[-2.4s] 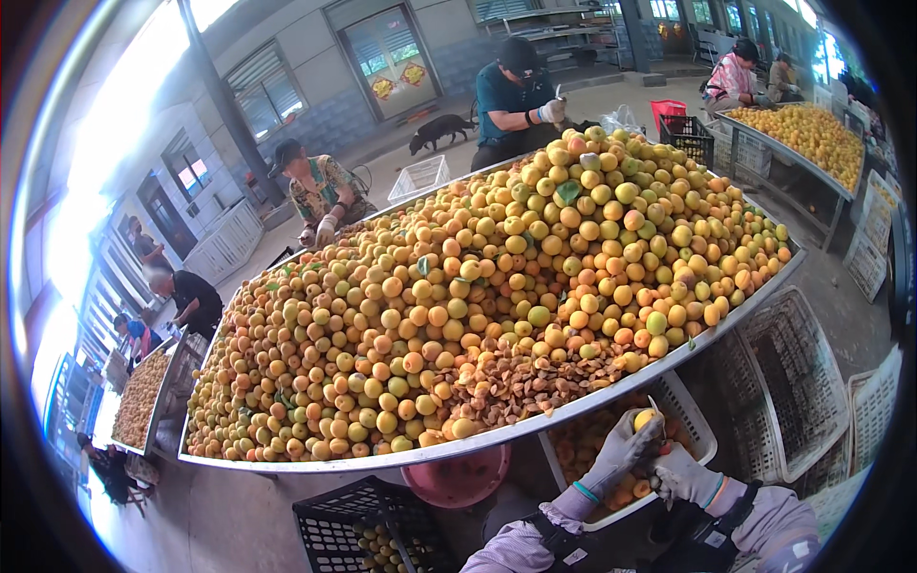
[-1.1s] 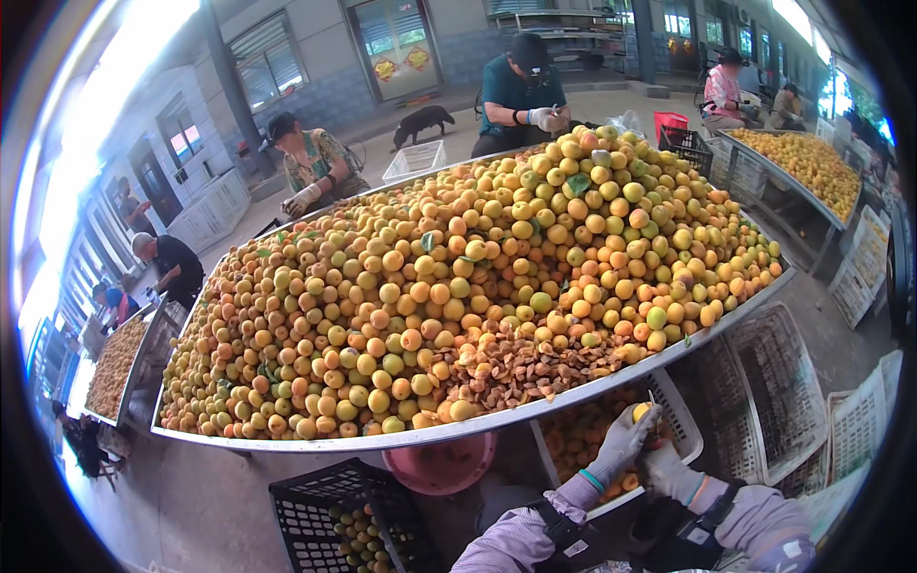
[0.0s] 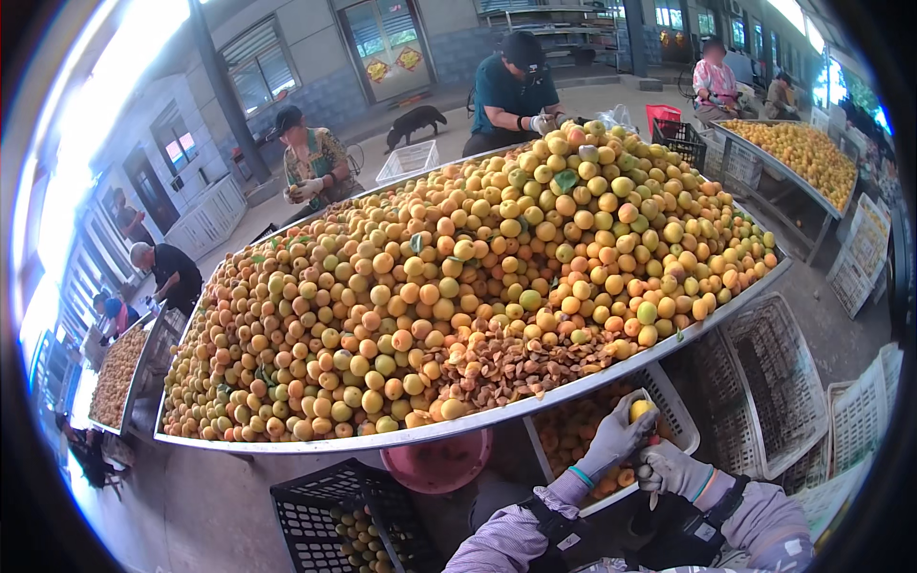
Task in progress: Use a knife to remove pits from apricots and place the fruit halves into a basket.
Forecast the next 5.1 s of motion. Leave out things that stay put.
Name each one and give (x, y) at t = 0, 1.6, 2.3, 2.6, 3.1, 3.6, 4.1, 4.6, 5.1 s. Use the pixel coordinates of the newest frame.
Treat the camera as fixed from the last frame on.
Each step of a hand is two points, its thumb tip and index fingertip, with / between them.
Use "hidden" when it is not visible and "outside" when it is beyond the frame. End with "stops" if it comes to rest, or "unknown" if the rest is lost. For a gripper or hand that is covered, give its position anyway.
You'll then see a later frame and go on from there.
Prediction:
red-handled curved pitting knife: (655, 444) (647, 453) (659, 388) (669, 388) (668, 388) (660, 391) (658, 392) (657, 392) (642, 394)
yellow apricot: (642, 413) (653, 426) (633, 409) (648, 415) (645, 406) (637, 409) (633, 410) (638, 408) (621, 416)
left hand: (654, 409)/(645, 400) (649, 416)/(666, 414) (646, 421)/(642, 388) (655, 426)/(651, 383) (655, 409)/(639, 387) (641, 397)/(632, 398) (639, 405)/(630, 400) (634, 401)/(635, 401) (615, 405)/(627, 405)
right hand: (638, 458)/(639, 461) (626, 468)/(607, 476) (650, 396)/(637, 390) (661, 391)/(641, 390) (658, 390)/(646, 388) (647, 383)/(646, 398) (644, 388)/(640, 402) (637, 387)/(636, 403) (627, 390)/(625, 403)

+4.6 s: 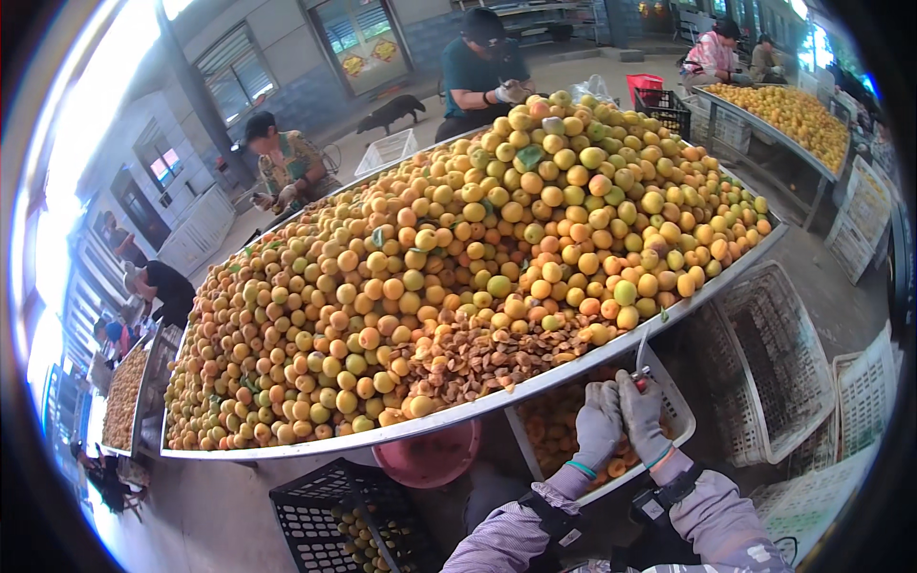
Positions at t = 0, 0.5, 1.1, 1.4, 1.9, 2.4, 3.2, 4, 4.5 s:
red-handled curved pitting knife: (639, 378) (621, 383) (637, 374) (620, 404) (611, 422) (597, 414) (636, 408) (652, 376) (670, 376)
yellow apricot: (619, 397) (599, 408) (585, 396) (568, 401) (567, 415) (564, 418) (576, 416) (595, 442) (589, 421)
left hand: (612, 390)/(615, 389) (591, 396)/(606, 395) (580, 397)/(590, 371) (575, 398)/(581, 384) (572, 405)/(571, 384) (552, 397)/(559, 388) (554, 384)/(587, 401) (604, 460)/(604, 415) (575, 390)/(604, 414)
right hand: (617, 374)/(617, 391) (604, 379)/(603, 393) (622, 375)/(619, 386) (601, 415)/(596, 426) (592, 438)/(584, 454) (585, 422)/(587, 400) (621, 413)/(612, 429) (619, 386)/(612, 393) (668, 358)/(653, 385)

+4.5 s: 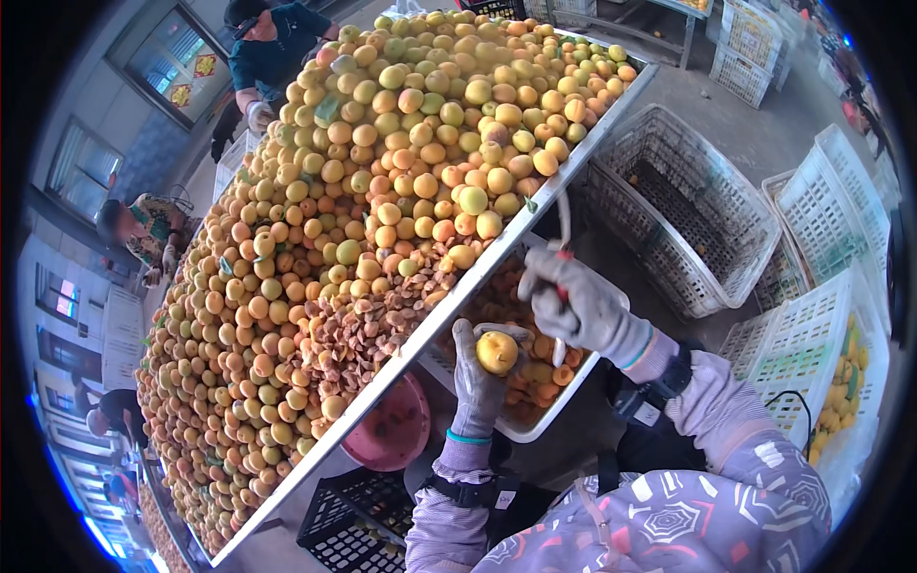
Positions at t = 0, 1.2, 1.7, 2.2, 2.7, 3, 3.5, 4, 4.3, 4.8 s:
red-handled curved pitting knife: (563, 272) (528, 372) (556, 331) (570, 330) (575, 323) (563, 332) (561, 332) (558, 310) (568, 310) (549, 311)
yellow apricot: (496, 351) (490, 352) (515, 326) (535, 322) (532, 319) (521, 329) (524, 322) (524, 314) (535, 305) (509, 314)
left hand: (462, 327)/(512, 335) (455, 323)/(515, 333) (514, 323)/(524, 307) (548, 330)/(545, 312) (547, 327)/(546, 308) (530, 328)/(532, 309) (536, 322)/(531, 305) (530, 312)/(523, 300) (543, 307)/(528, 299) (523, 305)/(508, 304)
right hand: (552, 253)/(545, 290) (517, 410)/(536, 425) (547, 358)/(548, 370) (559, 354)/(562, 372) (566, 345)/(570, 363) (555, 355)/(561, 368) (554, 344)/(546, 358) (549, 319)/(531, 329) (551, 324)/(544, 342) (535, 317)/(523, 323)

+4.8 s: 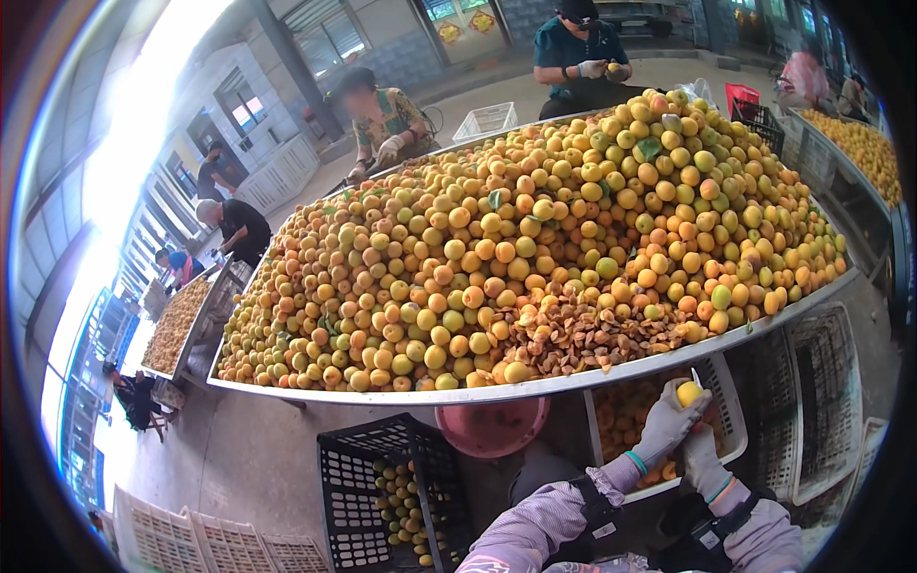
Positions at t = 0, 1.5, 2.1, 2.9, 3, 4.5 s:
red-handled curved pitting knife: (699, 415) (738, 383) (730, 382) (727, 374) (731, 372) (765, 384)
yellow apricot: (689, 395) (712, 402) (706, 399) (691, 399) (690, 397) (698, 414)
left hand: (707, 394)/(690, 389) (718, 412)/(717, 370) (717, 400)/(708, 382) (687, 386)/(700, 383) (677, 382)/(696, 382) (708, 406)/(713, 405)
right hand: (687, 414)/(675, 412) (728, 388)/(721, 375) (722, 379)/(714, 376) (712, 394)/(716, 376) (707, 394)/(712, 372) (745, 373)/(745, 373)

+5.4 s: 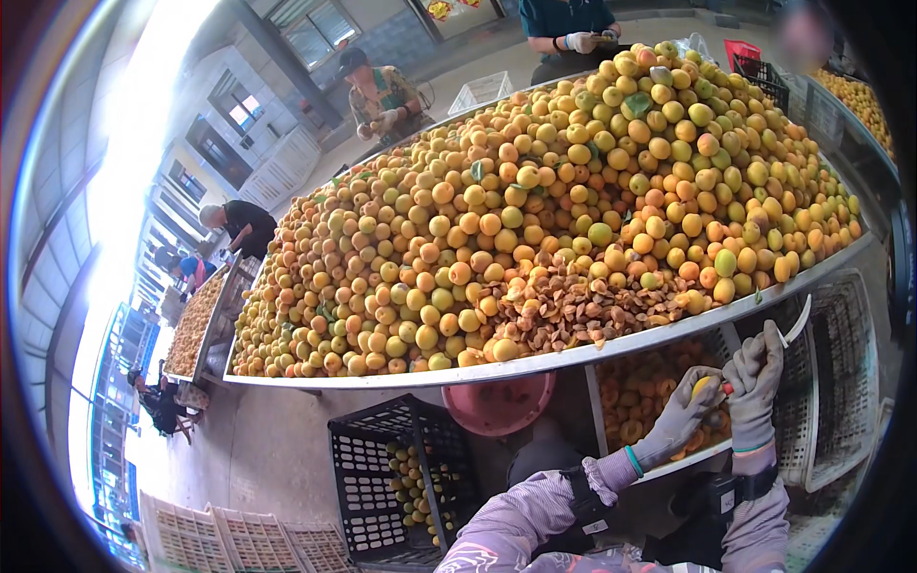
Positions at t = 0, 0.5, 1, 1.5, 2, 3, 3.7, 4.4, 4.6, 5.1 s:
red-handled curved pitting knife: (762, 355) (781, 358) (757, 367) (768, 361) (758, 361) (752, 365) (770, 361) (765, 369) stops
left hand: (715, 381)/(721, 379) (728, 385)/(732, 374) (713, 395)/(713, 379) (712, 382)/(715, 371) (600, 251)/(594, 258) (538, 230)/(538, 233) (625, 249)/(623, 237) (609, 199)/(602, 180) (640, 189)/(632, 166) (655, 172)/(636, 149)
right hand: (773, 323)/(762, 353) (782, 326)/(774, 362) (761, 336)/(753, 373) (782, 327)/(770, 365) (774, 327)/(763, 355) (755, 335)/(742, 357) (775, 330)/(761, 350) (763, 345)/(751, 366) (758, 346)/(747, 367) (757, 354)/(750, 370)

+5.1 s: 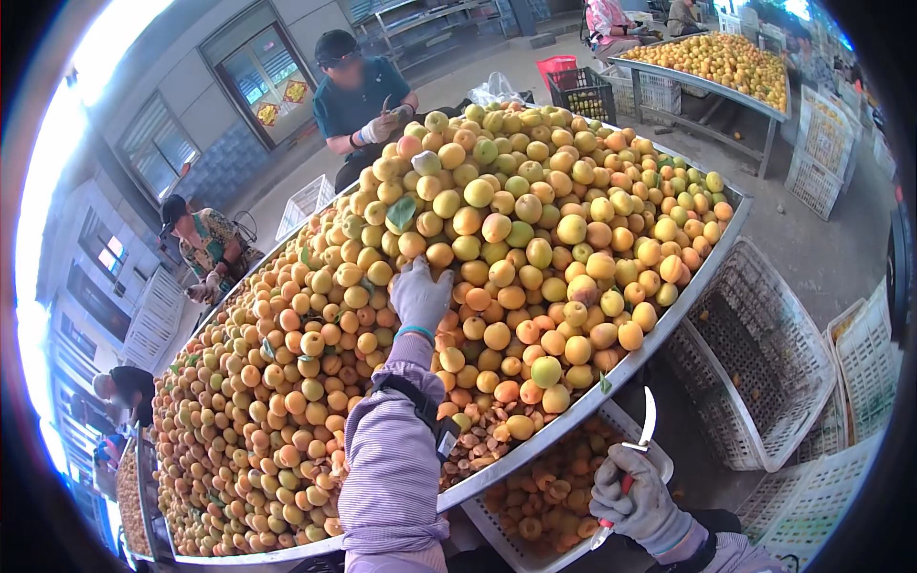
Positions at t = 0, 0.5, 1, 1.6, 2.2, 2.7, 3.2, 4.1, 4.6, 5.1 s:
red-handled curved pitting knife: (632, 470) (626, 475) (601, 473) (551, 506) (548, 517) (540, 513) (531, 512) (564, 506) (571, 492) (561, 508)
orange-yellow blushed apricot: hidden hidden (412, 327) (476, 474) (486, 490) (502, 489) (501, 494) (535, 504) (538, 496) (529, 487)
left hand: (450, 277)/(423, 257) (455, 284)/(427, 271) (424, 329)/(405, 313) (452, 490)/(470, 453) (454, 490)/(482, 452) (477, 502)/(496, 460) (488, 505)/(516, 466) (535, 519)/(537, 474) (547, 510)/(542, 471) (530, 495)/(537, 470)
right hand: (621, 449)/(613, 475) (615, 453)/(607, 480) (582, 474)/(563, 493) (521, 519)/(519, 521) (520, 529)/(526, 536) (516, 527)/(521, 533) (517, 527)/(521, 531) (535, 538)/(532, 532) (544, 531)/(543, 525) (533, 529)/(530, 527)

